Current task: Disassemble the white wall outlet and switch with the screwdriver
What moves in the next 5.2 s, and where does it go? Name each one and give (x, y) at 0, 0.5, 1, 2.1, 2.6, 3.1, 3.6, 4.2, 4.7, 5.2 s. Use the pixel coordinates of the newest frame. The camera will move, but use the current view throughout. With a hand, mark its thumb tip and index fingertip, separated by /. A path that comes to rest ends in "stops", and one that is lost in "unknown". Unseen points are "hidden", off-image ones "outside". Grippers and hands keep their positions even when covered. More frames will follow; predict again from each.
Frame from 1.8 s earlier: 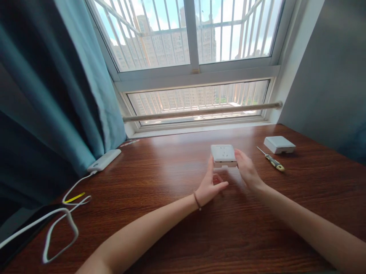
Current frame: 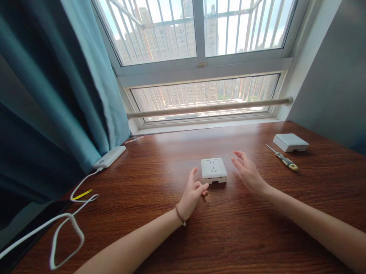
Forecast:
white outlet faceplate frame: (213, 167) (213, 167) (214, 167) (214, 164) (223, 176) (228, 167) (244, 156) (245, 160) stops
yellow and gray screwdriver: (284, 159) (279, 155) (252, 157) (249, 163) (243, 178) (244, 174) (263, 160) (260, 159) stops
left hand: (207, 183)/(199, 168) (215, 178)/(209, 154) (215, 181)/(208, 155) (215, 178)/(210, 156) (219, 196)/(221, 173) (221, 189)/(220, 167) (217, 181)/(209, 156) (218, 185)/(211, 159) stops
right hand: (234, 160)/(233, 153) (274, 154)/(280, 152) (257, 161)/(248, 156) (251, 167)/(241, 163) (238, 183)/(238, 179) (238, 178)/(241, 182) (253, 159)/(254, 158) (257, 162)/(257, 165) (258, 164)/(259, 167) (257, 163)/(260, 163)

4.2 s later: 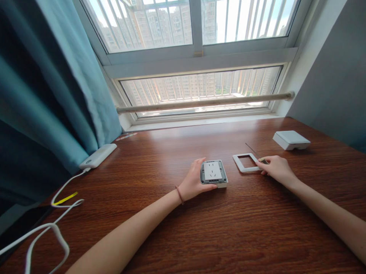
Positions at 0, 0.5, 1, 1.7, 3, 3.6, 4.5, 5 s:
white outlet faceplate frame: (247, 163) (236, 168) stops
yellow and gray screwdriver: (261, 159) (261, 160) (259, 160) (229, 133) (217, 149) (216, 151) (212, 152) (212, 152)
right hand: (257, 162)/(257, 165) (258, 164)/(259, 167) (257, 163)/(259, 162) (229, 130)/(219, 126) (211, 153)/(215, 153) (210, 158)/(214, 154) (215, 152)/(212, 136) (217, 148)/(213, 134)

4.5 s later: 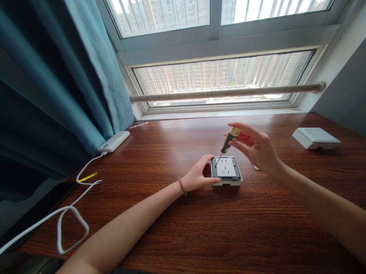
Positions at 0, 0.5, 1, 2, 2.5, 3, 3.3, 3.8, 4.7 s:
right hand: (231, 143)/(229, 126) (234, 140)/(230, 124) (237, 136)/(235, 123) (238, 138)/(230, 127) (238, 136)/(234, 120) (237, 137)/(231, 125) (237, 136)/(234, 127) (237, 136)/(234, 126) (241, 132)/(235, 124)

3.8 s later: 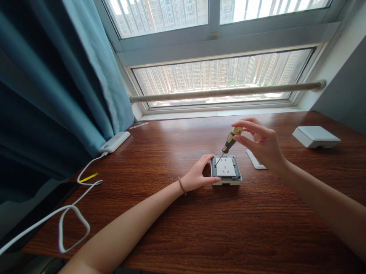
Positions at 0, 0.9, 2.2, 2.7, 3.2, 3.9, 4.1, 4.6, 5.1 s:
right hand: (236, 136)/(232, 125) (240, 132)/(233, 123) (233, 137)/(233, 123) (235, 135)/(234, 123) (236, 136)/(233, 124) (237, 133)/(235, 122) (239, 133)/(236, 117) (237, 135)/(235, 121) (239, 132)/(238, 118)

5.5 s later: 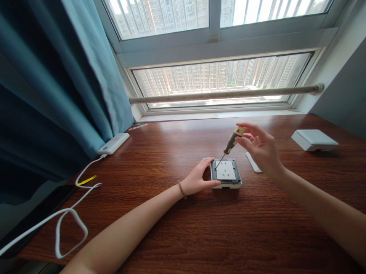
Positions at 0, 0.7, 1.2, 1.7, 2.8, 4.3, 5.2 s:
yellow and gray screwdriver: (230, 145) (231, 144) (232, 143) (231, 144) (238, 152) (264, 200) (263, 202)
left hand: (220, 184)/(218, 159) (222, 184)/(219, 159) (221, 184)/(219, 159) (221, 185)/(218, 160) (216, 175)/(217, 171) (216, 168)/(217, 170) (214, 166)/(216, 167)
right hand: (237, 139)/(238, 125) (240, 139)/(236, 126) (241, 137)/(237, 125) (240, 138)/(236, 125) (234, 146)/(240, 126) (239, 179)/(239, 171) (238, 182)/(236, 166)

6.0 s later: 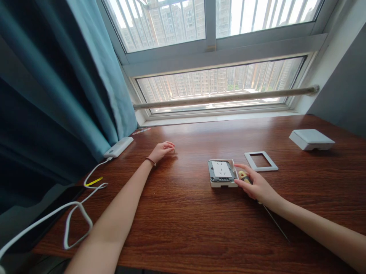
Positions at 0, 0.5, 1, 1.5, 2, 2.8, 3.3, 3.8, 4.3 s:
left hand: (175, 149)/(175, 150) (175, 152)/(175, 154) (176, 152)/(176, 153) (175, 151)/(173, 151) (213, 166)/(211, 153) (218, 182)/(214, 160) (215, 184)/(212, 160) (215, 184)/(213, 160) (216, 184)/(211, 165)

